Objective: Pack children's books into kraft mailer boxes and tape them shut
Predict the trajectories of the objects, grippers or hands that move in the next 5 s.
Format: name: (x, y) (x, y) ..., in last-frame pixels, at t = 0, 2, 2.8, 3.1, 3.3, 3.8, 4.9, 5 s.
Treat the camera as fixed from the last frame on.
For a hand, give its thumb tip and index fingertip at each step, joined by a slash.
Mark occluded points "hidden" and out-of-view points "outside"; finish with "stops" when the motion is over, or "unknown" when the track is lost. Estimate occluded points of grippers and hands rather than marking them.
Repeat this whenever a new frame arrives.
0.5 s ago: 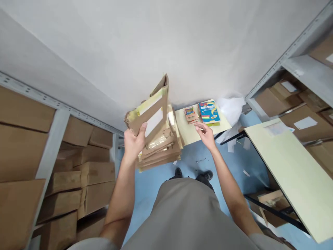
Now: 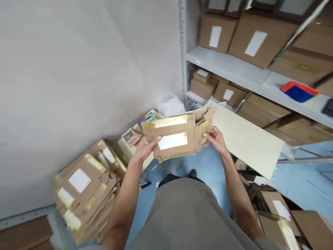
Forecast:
kraft mailer box with white label: (176, 135) (247, 114) (250, 118) (245, 118) (243, 118) (245, 119) stops
left hand: (161, 137)/(162, 133) (228, 112)/(232, 108) (240, 109)/(234, 114) (236, 113)/(230, 115) (234, 112)/(228, 115) (235, 113)/(229, 115) (237, 122)/(240, 109) (238, 119)/(240, 109)

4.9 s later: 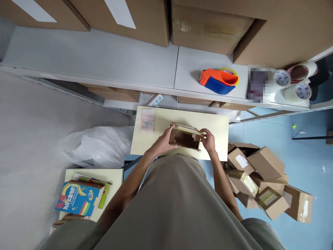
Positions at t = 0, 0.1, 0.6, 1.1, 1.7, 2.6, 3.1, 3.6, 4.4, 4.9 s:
kraft mailer box with white label: (186, 137) (186, 135) (185, 128) (184, 132) (183, 130) (185, 130) (185, 130) (185, 130) (179, 129) (184, 129)
orange and blue tape dispenser: (219, 81) (219, 81) (219, 81) (219, 81) (219, 81) (214, 86) (200, 116) (185, 134) (175, 133) (173, 132)
left hand: (177, 147)/(174, 125) (176, 143)/(174, 125) (172, 128)/(174, 125) (170, 130)/(173, 129) (171, 130)/(172, 128) (193, 100)/(193, 91) (163, 131)/(166, 121) (157, 132)/(159, 132) (161, 129)/(163, 131) (172, 127)/(171, 127)
right hand: (200, 135)/(199, 132) (199, 135)/(198, 130) (196, 130)/(194, 125) (195, 134)/(193, 128) (195, 133)/(195, 125) (206, 93)/(214, 86) (194, 128)/(197, 115) (180, 144)/(187, 132) (163, 135)/(184, 138) (161, 134)/(180, 136)

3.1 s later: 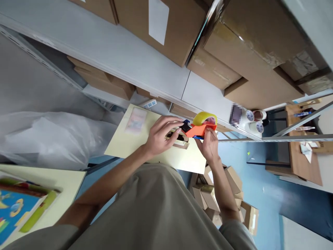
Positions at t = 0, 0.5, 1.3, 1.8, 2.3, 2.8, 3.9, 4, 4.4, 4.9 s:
kraft mailer box with white label: (178, 140) (178, 140) (169, 137) (172, 138) (174, 138) (178, 139) (178, 140) (178, 140) (183, 142) (185, 143)
orange and blue tape dispenser: (201, 127) (185, 140) (180, 138) (177, 136) (180, 138) (185, 141) (194, 146) (193, 146) (202, 148) (198, 152)
left hand: (181, 131)/(185, 124) (168, 132)/(167, 133) (156, 133)/(155, 135) (164, 134)/(163, 134) (166, 144)/(165, 128) (169, 140)/(171, 135) (168, 134)/(165, 133) (167, 134)/(165, 134) (173, 136)/(172, 136) (176, 135)/(174, 134)
right hand: (194, 136)/(199, 126) (180, 147)/(187, 139) (170, 136)/(185, 143) (166, 135)/(181, 141) (168, 137)/(185, 142) (175, 141)/(191, 145) (191, 145)/(196, 146) (191, 145)/(196, 146) (200, 147)/(206, 151) (200, 150)/(204, 155)

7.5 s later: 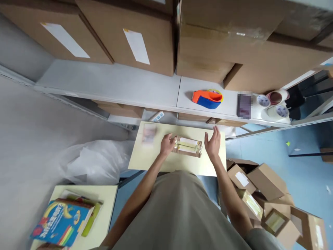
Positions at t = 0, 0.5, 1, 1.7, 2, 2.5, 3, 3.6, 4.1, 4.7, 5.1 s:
kraft mailer box with white label: (188, 147) (189, 146) (186, 140) (184, 144) (184, 143) (185, 152) (183, 146) (183, 147) (182, 148) (183, 144) (186, 145)
left hand: (175, 137)/(176, 134) (179, 144)/(178, 147) (172, 152)/(173, 149) (172, 145)/(171, 140) (171, 151)/(170, 147) (174, 154)/(167, 146) (179, 155)/(179, 151) (177, 155)/(177, 158) (174, 161)/(177, 160) (158, 146)/(159, 144) (143, 140)/(141, 138)
right hand: (207, 133)/(213, 125) (200, 147)/(199, 149) (199, 155)/(197, 151) (195, 146)/(195, 144) (194, 153)/(195, 151) (201, 151)/(203, 148) (193, 144)/(189, 137) (191, 145)/(189, 137) (192, 139)/(191, 140) (176, 135)/(176, 134) (148, 137)/(151, 135)

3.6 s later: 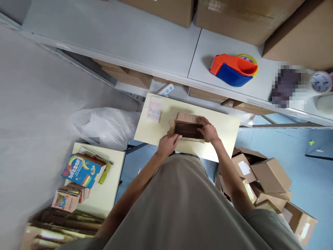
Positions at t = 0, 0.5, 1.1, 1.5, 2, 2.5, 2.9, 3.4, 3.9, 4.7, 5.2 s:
small pink book in translucent sleeve: (155, 109) (155, 109) (155, 109) (154, 109) (156, 110) (154, 106) (173, 112) (199, 123) (207, 123) (200, 127) (192, 129)
left hand: (180, 137)/(179, 139) (176, 141)/(180, 141) (160, 124)/(163, 121) (147, 114)/(145, 112) (148, 114)/(149, 113) (145, 110)/(145, 107) (156, 106)/(157, 103) (183, 111)/(186, 110) (198, 120)/(196, 121) (192, 123)/(197, 122) (186, 126)/(193, 125)
right hand: (198, 128)/(196, 119) (199, 122)/(198, 122) (182, 115)/(183, 113) (152, 111)/(155, 109) (154, 113)/(155, 114) (151, 113)/(154, 114) (171, 121)/(175, 118) (204, 133)/(203, 128) (207, 130)/(206, 127) (201, 130)/(201, 122) (201, 129)/(197, 126)

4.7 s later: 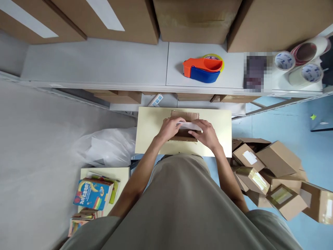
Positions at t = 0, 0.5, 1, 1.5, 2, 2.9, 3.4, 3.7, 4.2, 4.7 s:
small pink book in translucent sleeve: (189, 126) (184, 131) (181, 127) (181, 127) hidden hidden hidden hidden hidden hidden
left hand: (181, 124)/(186, 123) (178, 128)/(185, 126) (164, 128)/(164, 123) (174, 132)/(171, 120) (174, 129)/(170, 111) (173, 130)/(174, 122) (172, 129)/(174, 125) (172, 130)/(174, 127) (176, 119)/(176, 117) (173, 89)/(176, 85)
right hand: (191, 129)/(189, 121) (193, 128)/(189, 127) (204, 129)/(205, 127) (194, 132)/(193, 127) (194, 130)/(204, 116) (193, 129)/(196, 125) (196, 130)/(195, 127) (196, 131)/(195, 128) (197, 113)/(199, 104) (195, 77)/(204, 66)

